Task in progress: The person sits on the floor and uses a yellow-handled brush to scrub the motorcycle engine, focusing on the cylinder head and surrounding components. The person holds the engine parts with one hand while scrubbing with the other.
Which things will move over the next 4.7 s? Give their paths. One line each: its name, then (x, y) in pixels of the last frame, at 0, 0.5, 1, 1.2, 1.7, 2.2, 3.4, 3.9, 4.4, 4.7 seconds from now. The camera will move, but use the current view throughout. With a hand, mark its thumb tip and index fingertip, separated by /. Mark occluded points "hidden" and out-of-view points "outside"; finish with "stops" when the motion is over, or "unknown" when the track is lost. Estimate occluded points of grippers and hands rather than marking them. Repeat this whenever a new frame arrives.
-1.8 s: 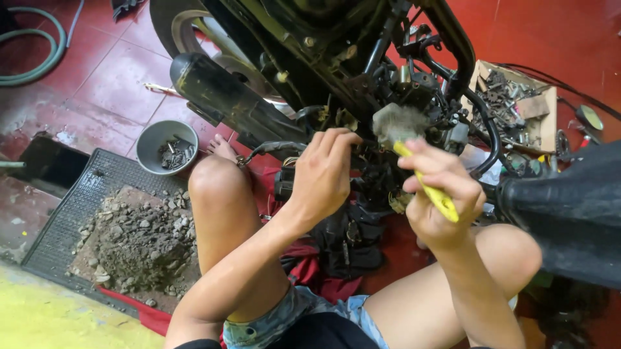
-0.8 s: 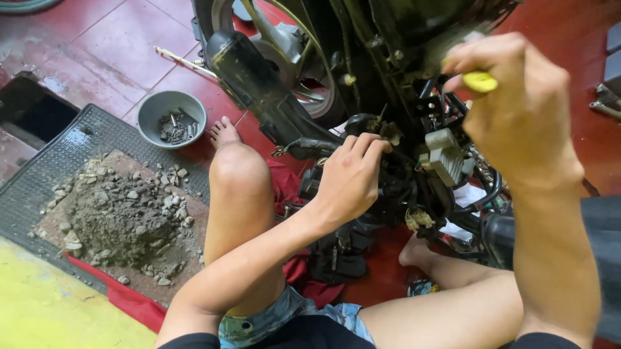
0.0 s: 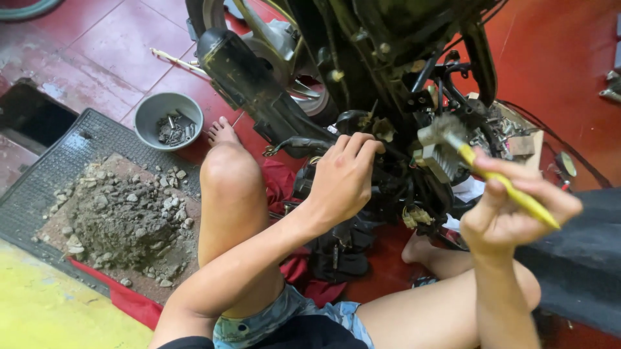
yellow-handled paintbrush: (485, 173) (472, 212) (496, 199) (481, 210) (504, 214) (514, 197) (523, 211) (530, 186) (519, 169) (528, 198)
left hand: (368, 164)/(379, 147) (375, 169)/(385, 152) (384, 169)/(388, 157) (390, 172)/(384, 158) stops
right hand: (496, 178)/(528, 183) (471, 217)/(495, 221) (495, 211)/(526, 219) (484, 215)/(510, 217) (503, 220)/(532, 225) (516, 205)/(546, 205) (533, 216)/(562, 216) (536, 194)/(561, 192) (529, 177)/(554, 176) (536, 202)/(563, 202)

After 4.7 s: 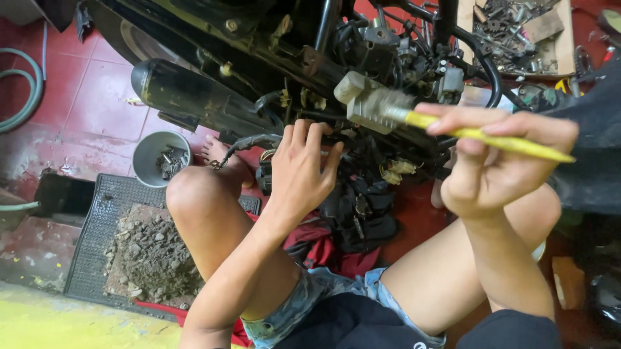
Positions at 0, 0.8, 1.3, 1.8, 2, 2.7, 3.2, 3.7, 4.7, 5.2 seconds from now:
yellow-handled paintbrush: (456, 131) (461, 122) (466, 154) (449, 155) (434, 145) (413, 90) (426, 135) (439, 148) (447, 132) (432, 151)
right hand: (463, 134)/(498, 122) (424, 108)/(451, 105) (427, 129)/(448, 130) (423, 122)/(429, 135) (415, 117)/(421, 131) (394, 75)/(409, 94) (397, 121)/(413, 137) (414, 117)/(425, 143) (433, 93)/(442, 136) (416, 112)/(433, 149)

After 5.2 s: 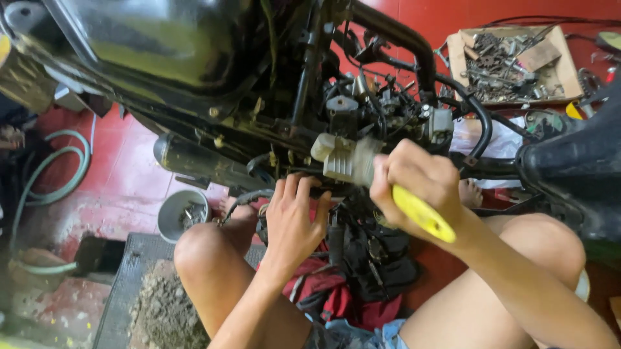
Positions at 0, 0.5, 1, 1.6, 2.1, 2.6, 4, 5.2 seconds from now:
yellow-handled paintbrush: (398, 194) (414, 197) (409, 196) (408, 167) (417, 168) (384, 189) (405, 191) (412, 201)
right hand: (377, 161)/(399, 192) (381, 163)/(404, 192) (381, 168)/(395, 189) (389, 140)/(397, 154) (389, 143)/(408, 169) (361, 160)/(378, 185) (376, 160)/(393, 184) (381, 175)/(400, 192)

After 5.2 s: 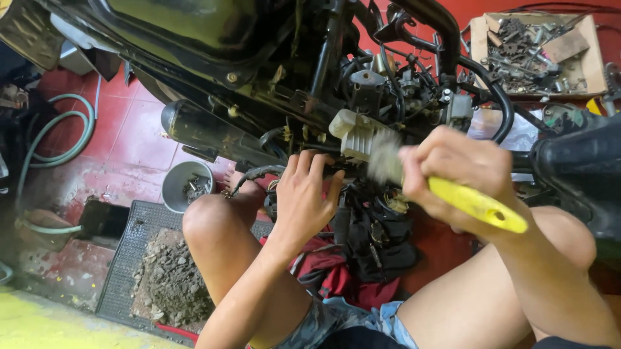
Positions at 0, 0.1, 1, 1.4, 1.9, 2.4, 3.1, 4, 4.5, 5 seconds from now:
yellow-handled paintbrush: (439, 188) (444, 163) (404, 156) (469, 137) (449, 151) (421, 160) (443, 166) (435, 153) (438, 159) (437, 181)
right hand: (407, 158)/(427, 177) (412, 138)/(424, 155) (380, 145)/(390, 139) (431, 121)/(447, 130) (414, 137)/(433, 151) (396, 142)/(412, 150) (401, 139)/(418, 155) (412, 126)/(425, 142) (415, 133)/(433, 153) (407, 152)/(433, 174)

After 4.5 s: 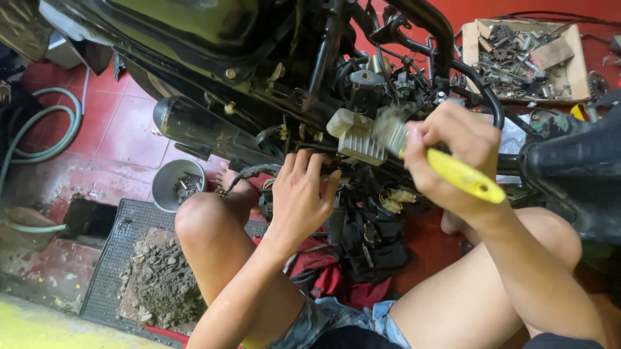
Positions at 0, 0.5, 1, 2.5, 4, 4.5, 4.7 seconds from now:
yellow-handled paintbrush: (433, 159) (432, 180) (434, 179) (430, 171) (433, 168) (431, 183) (428, 154)
right hand: (411, 133)/(428, 153) (403, 152)/(428, 173) (402, 150)/(426, 171) (394, 141)/(415, 167) (404, 144)/(428, 166) (400, 158)/(421, 175) (405, 130)/(420, 148)

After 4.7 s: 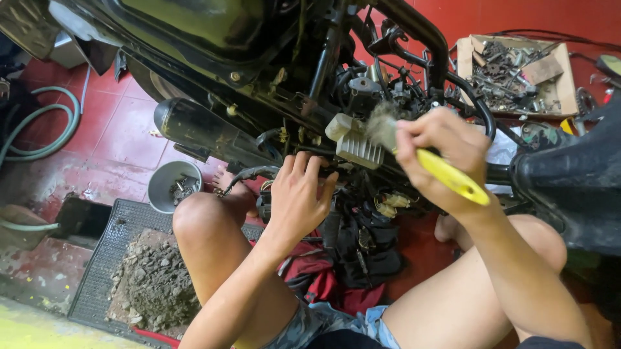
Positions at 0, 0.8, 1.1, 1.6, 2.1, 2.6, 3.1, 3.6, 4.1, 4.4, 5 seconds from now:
yellow-handled paintbrush: (423, 158) (414, 163) (423, 173) (433, 171) (409, 168) (413, 173) (424, 183) (419, 175) (436, 160) (440, 167) (434, 173)
right hand: (402, 134)/(415, 152) (387, 145)/(404, 163) (388, 151)/(407, 167) (400, 157)/(414, 165) (384, 150)/(396, 166) (392, 147)/(407, 168) (396, 162)/(412, 177) (393, 157)/(409, 170) (408, 140)/(426, 156) (407, 146)/(421, 162) (406, 154)/(422, 171)

